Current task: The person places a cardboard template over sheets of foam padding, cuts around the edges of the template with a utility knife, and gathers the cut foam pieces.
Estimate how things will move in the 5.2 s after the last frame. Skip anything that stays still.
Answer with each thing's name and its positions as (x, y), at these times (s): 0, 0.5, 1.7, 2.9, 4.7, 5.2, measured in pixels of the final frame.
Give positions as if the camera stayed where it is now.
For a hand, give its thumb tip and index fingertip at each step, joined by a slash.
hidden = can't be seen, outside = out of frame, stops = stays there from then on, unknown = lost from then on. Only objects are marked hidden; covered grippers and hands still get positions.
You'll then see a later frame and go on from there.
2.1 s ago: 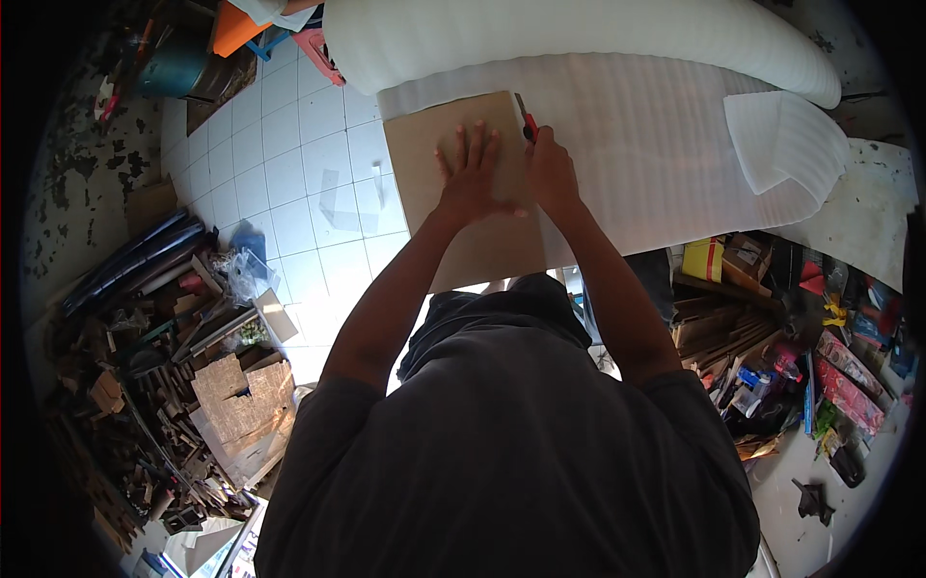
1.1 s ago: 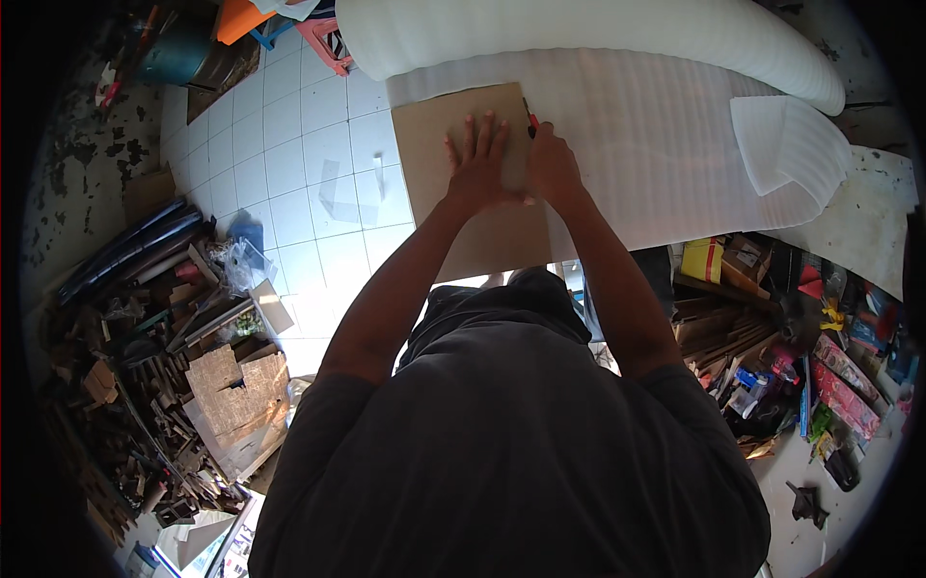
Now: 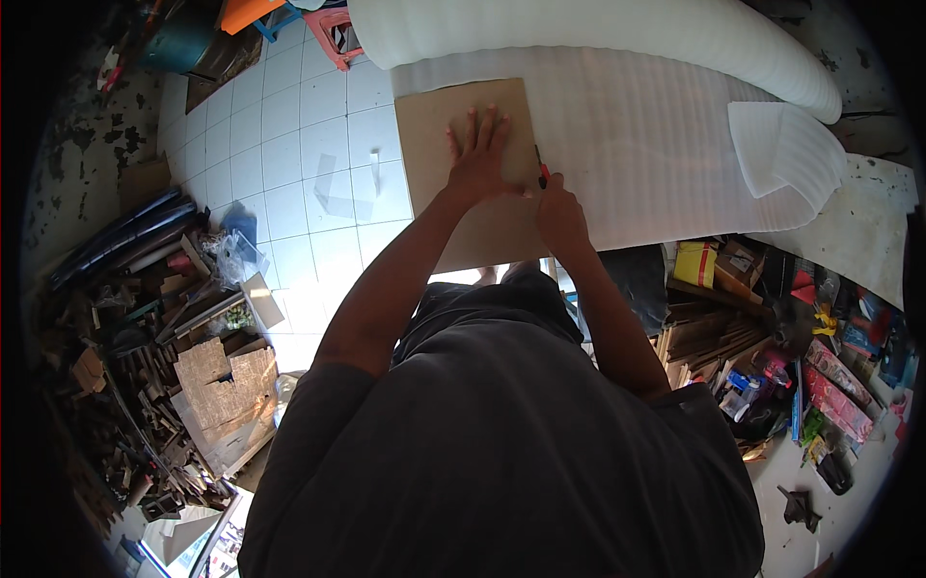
red utility knife: (543, 172) (548, 209) (554, 269) (563, 154) (569, 122) (563, 111)
right hand: (531, 194)/(553, 190) (550, 235)/(557, 226) (553, 292)/(560, 287) (562, 178)/(570, 174) (561, 139)/(576, 129) (563, 124)/(576, 119)

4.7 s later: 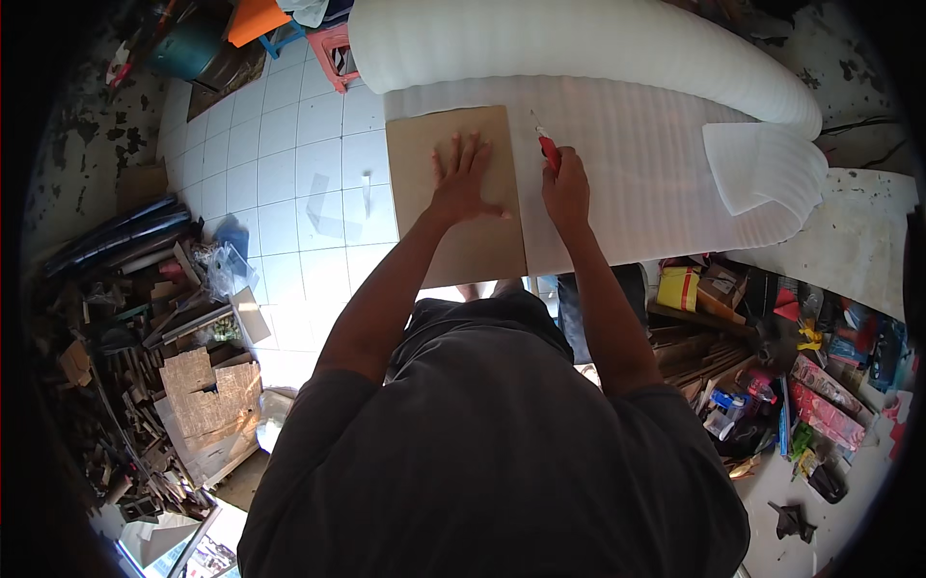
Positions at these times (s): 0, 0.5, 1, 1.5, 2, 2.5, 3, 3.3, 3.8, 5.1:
red utility knife: (548, 149) (544, 138) (540, 137) (540, 136) (541, 136) (540, 136) (565, 168) (644, 177) (673, 186) (673, 185)
tan cardboard template: (456, 194) (456, 194) (454, 196) (453, 200) (423, 211) (413, 212) (468, 195) (560, 185) (606, 180) (606, 179)
small translucent foam scraps: hidden hidden hidden hidden (491, 167) (491, 167) (491, 167) (491, 167) (466, 169) (436, 170)
left hand: (505, 220)/(484, 141) (431, 187)/(408, 168) (409, 199)/(387, 195) (413, 199)/(405, 197) (380, 212)/(375, 207) (369, 228)/(379, 212) (413, 201)/(414, 182) (501, 188)/(504, 173) (516, 181)/(507, 144) (498, 154)/(488, 120)
right hand: (541, 165)/(555, 155) (544, 151)/(556, 146) (542, 152)/(554, 146) (543, 150)/(553, 145) (543, 151)/(554, 144) (541, 150)/(553, 143) (554, 175)/(542, 179) (608, 191)/(606, 178) (645, 188)/(644, 181) (644, 187)/(644, 182)

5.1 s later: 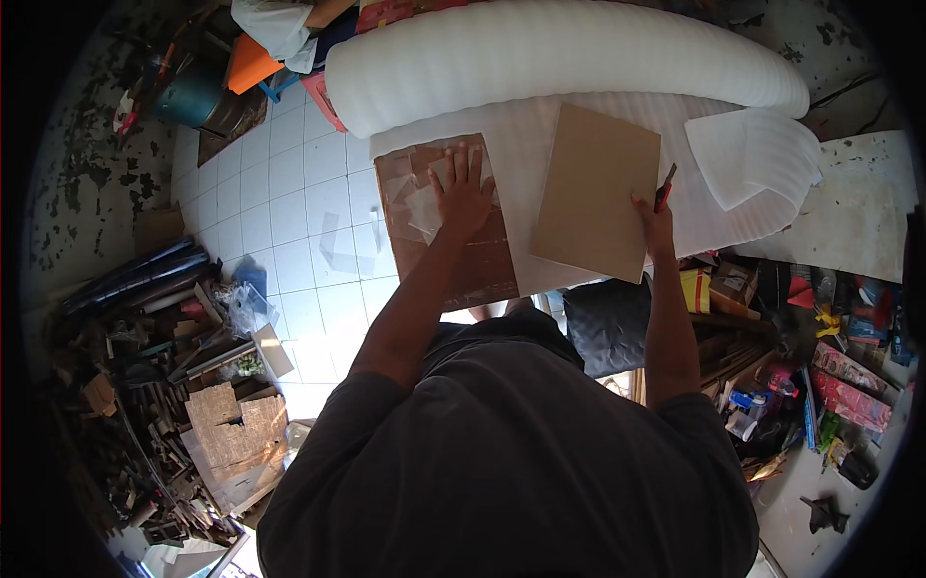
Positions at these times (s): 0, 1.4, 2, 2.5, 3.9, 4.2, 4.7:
small translucent foam scraps: (424, 204) (406, 199) (415, 214) (408, 189) (408, 198) (408, 198) (395, 204)
left hand: (487, 181)/(474, 149) (455, 181)/(435, 155) (489, 196)/(474, 162) (462, 190)/(438, 162) (479, 198)/(471, 170) (505, 206)/(508, 178) (445, 181)/(417, 158)

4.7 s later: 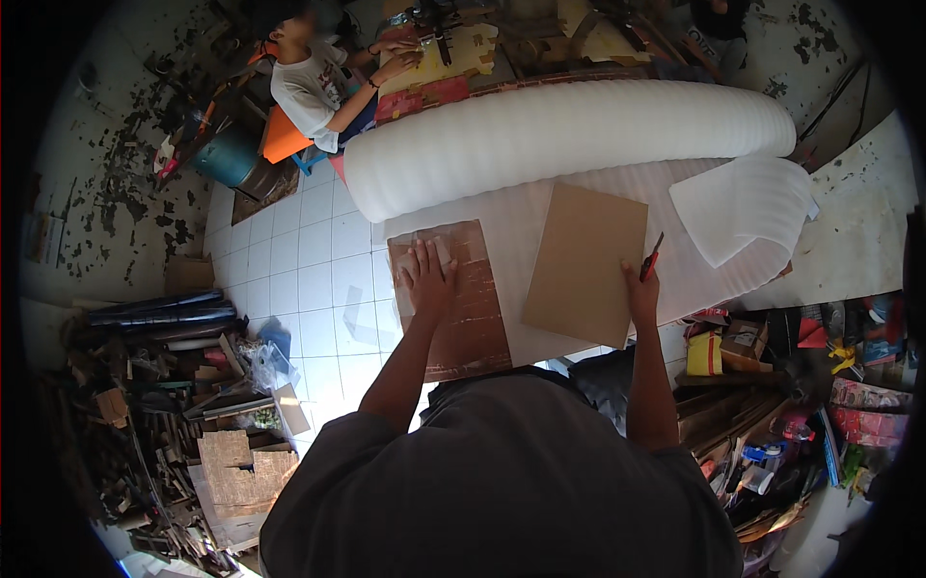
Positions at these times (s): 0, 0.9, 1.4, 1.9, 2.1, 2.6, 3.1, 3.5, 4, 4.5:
left hand: (453, 262)/(429, 240) (460, 238)/(437, 223) (453, 251)/(436, 230) (469, 254)/(458, 228) (450, 256)/(438, 233) (409, 271)/(393, 253) (381, 281)/(360, 273) (471, 251)/(461, 229) (409, 265)/(390, 254) (465, 247)/(456, 224)

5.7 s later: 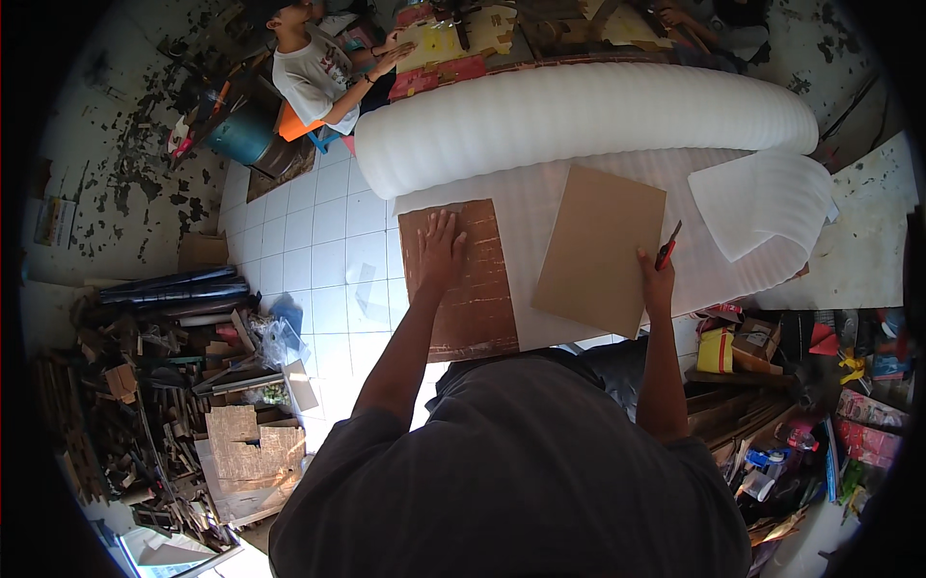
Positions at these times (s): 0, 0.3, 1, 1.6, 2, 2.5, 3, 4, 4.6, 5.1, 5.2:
red utility knife: (667, 249) (668, 246) (670, 247) (645, 257) (602, 241) (627, 230) (619, 236) (619, 237) (612, 239) stops
tan cardboard template: (600, 250) (602, 250) (603, 246) (568, 263) (531, 266) (566, 260) (563, 260) stops
rectangular white foam piece: hidden hidden hidden hidden (467, 268) (449, 282) (445, 283) stops
left hand: (461, 234)/(449, 213) (474, 220)/(462, 201) (435, 250)/(428, 240) (495, 260)/(511, 268) (472, 283)/(483, 278) (403, 298)/(405, 302) (407, 296)/(385, 282) (527, 287)/(505, 250) (528, 288)/(505, 249) (519, 288)/(500, 249) (519, 288)/(500, 249)
right hand: (641, 249)/(643, 247) (641, 248)/(643, 246) (645, 249)/(641, 251) (620, 262)/(610, 264) (578, 253)/(580, 256) (605, 242)/(611, 240) (600, 243)/(614, 237) (601, 249)/(620, 237) (602, 250)/(618, 236) stops

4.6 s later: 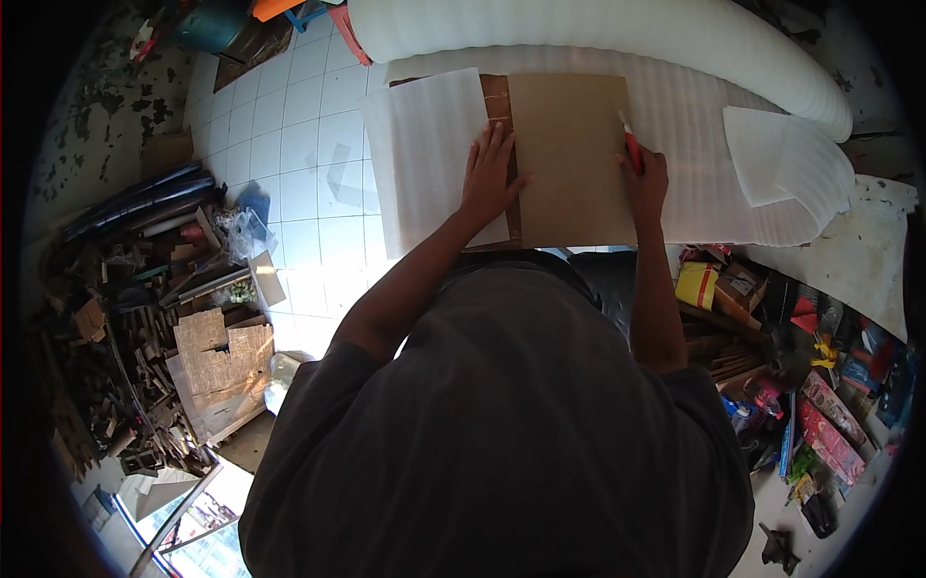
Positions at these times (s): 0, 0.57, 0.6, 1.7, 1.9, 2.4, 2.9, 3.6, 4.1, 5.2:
red utility knife: (631, 146) (628, 148) (630, 148) (631, 148) (630, 149) (628, 148) (627, 148) (628, 149) (637, 108) (624, 111)
left hand: (532, 179)/(512, 133) (522, 177)/(506, 132) (522, 177)/(506, 132) (527, 177)/(507, 132) (527, 177)/(506, 132) (529, 180)/(531, 136) (599, 190)/(595, 123) (600, 197)/(597, 122) (600, 198)/(599, 123) (600, 200)/(607, 127)
right hand: (619, 155)/(637, 145) (625, 158)/(631, 144) (624, 157)/(630, 143) (624, 158)/(632, 146) (625, 159)/(632, 146) (623, 160)/(631, 148) (620, 158)/(630, 147) (620, 159)/(631, 147) (634, 120)/(644, 98) (628, 130)/(628, 102)

